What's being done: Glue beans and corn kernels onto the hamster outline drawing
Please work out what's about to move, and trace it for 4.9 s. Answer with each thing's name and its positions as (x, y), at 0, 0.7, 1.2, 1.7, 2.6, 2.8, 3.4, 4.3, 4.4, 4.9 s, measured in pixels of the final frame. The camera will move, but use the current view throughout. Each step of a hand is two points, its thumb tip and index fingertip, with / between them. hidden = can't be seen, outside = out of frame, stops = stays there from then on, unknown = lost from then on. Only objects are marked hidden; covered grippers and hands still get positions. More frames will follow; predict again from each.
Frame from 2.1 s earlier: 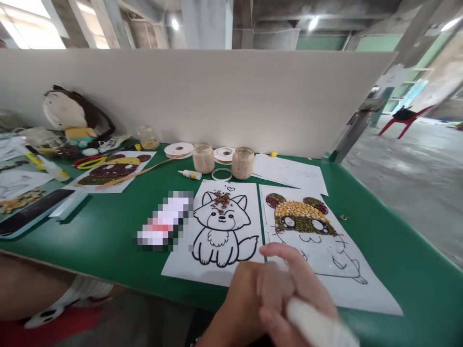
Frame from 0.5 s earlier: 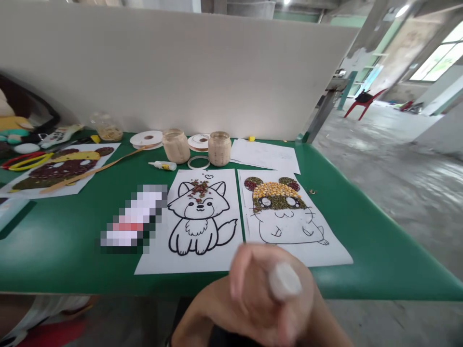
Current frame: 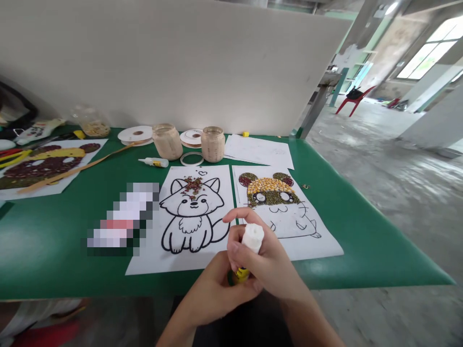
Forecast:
yellow and white glue stick: (247, 253) (246, 261) (237, 247) (223, 246) (237, 265) (238, 253) (232, 259) (225, 268) (224, 260) (255, 225)
left hand: (259, 276)/(253, 265) (263, 293)/(260, 257) (253, 261)/(247, 236) (244, 253)/(234, 258) (262, 292)/(259, 269) (250, 264)/(244, 245) unknown
right hand: (226, 244)/(226, 223) (239, 250)/(232, 200) (226, 243)/(231, 201) (216, 254)/(218, 209) (217, 291)/(210, 250) (226, 257)/(231, 235) (238, 270)/(214, 248) (215, 206)/(215, 211) (223, 201)/(222, 205) (264, 200)/(256, 201)

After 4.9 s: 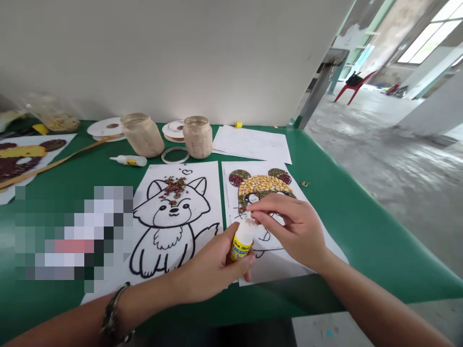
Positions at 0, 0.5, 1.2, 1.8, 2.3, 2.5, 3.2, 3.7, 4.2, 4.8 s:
yellow and white glue stick: (242, 244) (230, 239) (231, 242) (225, 231) stops
small mung bean: (248, 211) (238, 215) (240, 220) hidden hidden hidden hidden hidden hidden hidden
left hand: (255, 256)/(250, 257) (242, 246)/(240, 243) (239, 247)/(238, 245) (234, 234)/(230, 237) (236, 229)/(233, 235) (235, 229)/(234, 234) (234, 232)/(232, 236) stops
right hand: (253, 214)/(242, 215) (248, 229)/(234, 217) (245, 224)/(238, 222) (260, 215)/(247, 209) (253, 233)/(248, 212) (248, 238)/(245, 211) (249, 208)/(247, 211) (246, 210)/(245, 215) (252, 215)/(246, 215) (250, 217)/(246, 215)

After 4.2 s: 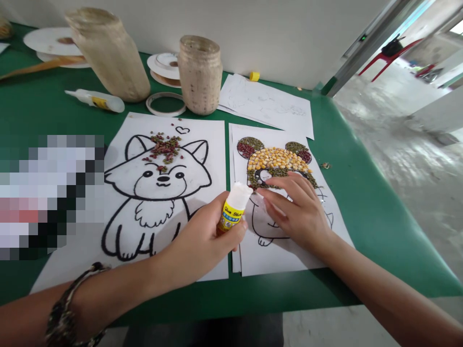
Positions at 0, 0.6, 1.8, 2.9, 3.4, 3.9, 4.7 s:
yellow and white glue stick: (232, 211) (233, 211) (232, 213) (237, 247) (237, 244) (231, 235) (231, 233)
left hand: (245, 223)/(240, 225) (245, 223)/(241, 225) (246, 223)/(242, 225) (253, 269)/(246, 269) (254, 267)/(244, 263) (252, 256)/(242, 254) (251, 257)/(236, 253)
right hand: (267, 198)/(258, 196) (263, 200)/(257, 196) (276, 200)/(271, 203) (174, 163)/(169, 163) (166, 153)/(166, 159) (255, 166)/(245, 170) (271, 220)/(250, 211)

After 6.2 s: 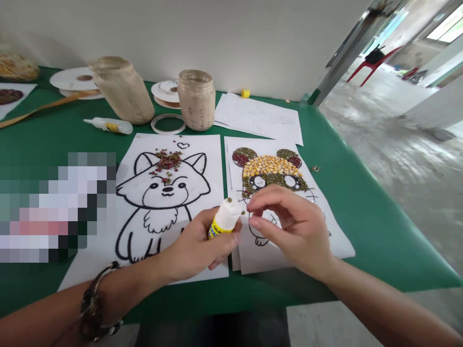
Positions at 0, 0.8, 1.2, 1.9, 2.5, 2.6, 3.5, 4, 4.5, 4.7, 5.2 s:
yellow and white glue stick: (222, 224) (219, 219) (219, 217) (220, 216) (221, 217) (222, 217) (220, 216) (222, 217) (226, 222) (235, 231) (238, 243)
small mung bean: (243, 212) (262, 194) hidden hidden hidden hidden hidden hidden hidden hidden hidden
small mung bean: (229, 200) (225, 193) (225, 190) (227, 192) (227, 192) (228, 192) (226, 192) (225, 191) (232, 197) (246, 210) (253, 225)
left hand: (243, 238)/(234, 238) (242, 232)/(230, 237) (239, 228)/(228, 235) (240, 229)/(230, 234) (240, 229)/(230, 236) (240, 229)/(230, 236) (241, 230)/(229, 235) (244, 230)/(230, 236) (249, 235)/(237, 240) (252, 252)/(242, 252) (252, 265)/(243, 261)
right hand: (255, 214)/(253, 211) (266, 195)/(261, 197) (257, 197)/(254, 202) (255, 196)/(253, 199) (253, 195)/(251, 197) (253, 195)/(252, 198) (260, 194)/(254, 198) (271, 186)/(274, 188) (268, 188)/(262, 186) (260, 202)/(254, 201) (254, 226)/(252, 227)

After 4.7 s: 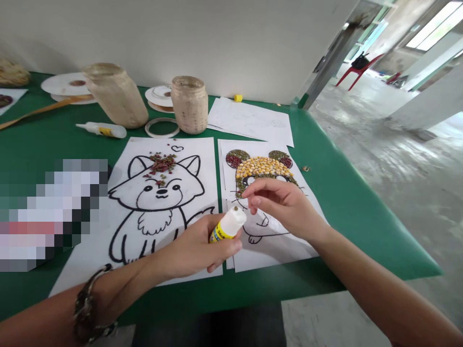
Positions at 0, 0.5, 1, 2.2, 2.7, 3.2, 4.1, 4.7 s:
yellow and white glue stick: (226, 228) (229, 240) (228, 239) (224, 238) (222, 237) (221, 236) (221, 233) (209, 219)
small mung bean: (236, 208) (240, 221) hidden (235, 222) (234, 220) (236, 223) (235, 221) hidden
left hand: (242, 248)/(232, 248) (242, 260)/(233, 257) (241, 259)/(232, 256) (238, 258)/(227, 257) (235, 256)/(226, 256) (236, 255)/(227, 254) (237, 253)/(227, 252) (235, 237)/(219, 239)
right hand: (248, 200)/(243, 199) (242, 221)/(239, 223) (247, 210)/(242, 212) (247, 232)/(236, 222) (242, 232)/(234, 223) (243, 231)/(236, 225) (243, 230)/(233, 225) (250, 226)/(239, 224)

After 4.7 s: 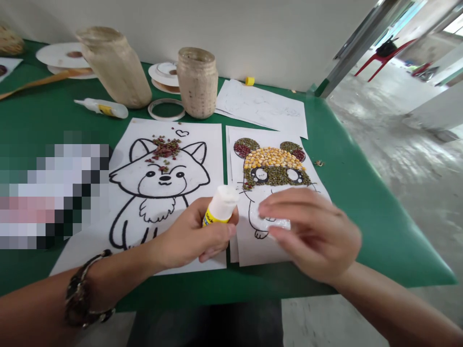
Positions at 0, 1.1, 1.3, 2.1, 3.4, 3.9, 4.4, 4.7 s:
yellow and white glue stick: (218, 212) (219, 210) (219, 210) (224, 221) (223, 227) (223, 224) (223, 221) (224, 224)
small mung bean: hidden hidden hidden hidden hidden hidden (246, 193) (238, 207)
left hand: (247, 234)/(227, 234) (234, 233)/(226, 234) (236, 233)/(226, 234) (242, 246)/(228, 248) (243, 259)/(228, 254) (244, 252)/(227, 250) (244, 247)/(228, 245) (245, 251)/(233, 247)
right hand: (267, 224)/(254, 221) (252, 238)/(253, 192) (252, 239)/(254, 192) (273, 197)/(269, 199) (165, 157)/(167, 163) (171, 153)/(175, 157) (250, 188)/(253, 194) (242, 205)/(235, 209)

